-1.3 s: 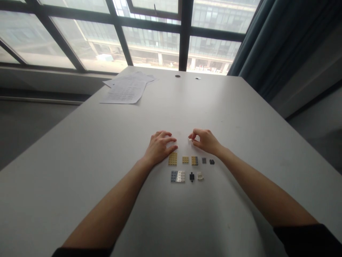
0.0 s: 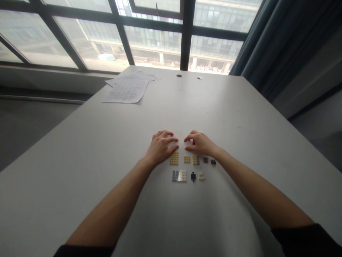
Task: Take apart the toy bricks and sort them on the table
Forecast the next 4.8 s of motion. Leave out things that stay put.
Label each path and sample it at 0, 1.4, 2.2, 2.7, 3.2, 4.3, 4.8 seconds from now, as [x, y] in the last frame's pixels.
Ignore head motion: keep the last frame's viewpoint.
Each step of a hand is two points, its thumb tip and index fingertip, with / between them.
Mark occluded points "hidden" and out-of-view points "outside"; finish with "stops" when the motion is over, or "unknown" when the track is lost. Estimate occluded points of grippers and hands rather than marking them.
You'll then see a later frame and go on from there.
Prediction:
white square plate: [179, 145] [180, 146] [190, 147] [189, 147] [180, 145] stops
left hand: [178, 146]/[178, 142] [177, 144]/[177, 140] [192, 148]/[190, 147] [191, 146]/[187, 151] [171, 134]/[170, 139] [196, 167]/[197, 154] [197, 162]/[197, 157]
right hand: [186, 148]/[184, 144] [201, 135]/[198, 133] [194, 144]/[194, 144] [192, 148]/[189, 147] [194, 144]/[192, 144] [213, 165]/[208, 157] [219, 161]/[214, 159]

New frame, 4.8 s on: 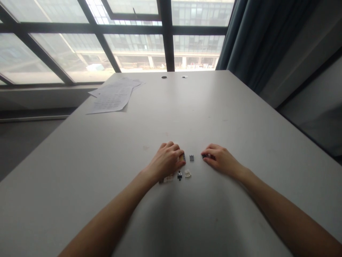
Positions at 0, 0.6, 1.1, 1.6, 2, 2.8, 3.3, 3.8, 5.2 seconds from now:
small tan plate: [173, 160] [173, 160] [173, 160] [173, 160] [175, 159] [216, 143] [219, 142] hidden hidden
tan and grey brick: [182, 158] [200, 142] [213, 131] stops
small grey plate: [192, 158] [192, 158] [192, 158] [192, 158] [191, 157] [225, 138] [224, 139] hidden [225, 140]
small black brick: [205, 155] [222, 131] stops
tiny white brick: hidden hidden hidden [176, 146] [176, 146] [176, 146] [176, 146] [176, 146] [231, 148]
left hand: [184, 161]/[184, 156] [211, 134]/[209, 132] [211, 133]/[208, 121] [169, 159]/[170, 152] [175, 161]/[174, 160] [216, 143]/[215, 144] [220, 143]/[219, 141] [168, 148]/[168, 139] [226, 157]/[222, 155]
right hand: [206, 158]/[201, 156] [221, 132]/[219, 130] [225, 130]/[223, 126] [195, 161]/[190, 152] [192, 161]/[188, 156] [227, 140]/[223, 137] [225, 142]/[222, 138] [214, 140]/[210, 138] [232, 148]/[231, 148]

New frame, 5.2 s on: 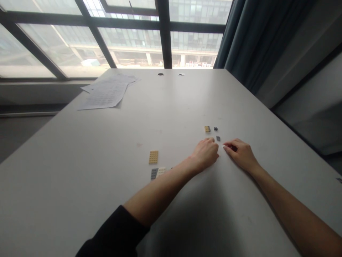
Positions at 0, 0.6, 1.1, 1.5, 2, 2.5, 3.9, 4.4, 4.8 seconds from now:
black cross-shaped brick: [172, 173] [172, 173] [172, 173] [172, 173] [172, 173] [172, 173] [172, 174] [179, 171] [207, 163]
left hand: [218, 155]/[215, 153] [153, 160]/[156, 148] [155, 163]/[159, 160] [156, 162]/[160, 160] [182, 149]/[184, 150] [202, 140]/[202, 144] [152, 181]/[158, 168] unknown
right hand: [225, 146]/[224, 146] [204, 158]/[200, 153] [183, 173]/[177, 169] [185, 173]/[180, 170] [201, 172]/[196, 169] [191, 176]/[187, 172] [181, 179]/[175, 177] [185, 182]/[179, 179] [213, 173]/[205, 169]

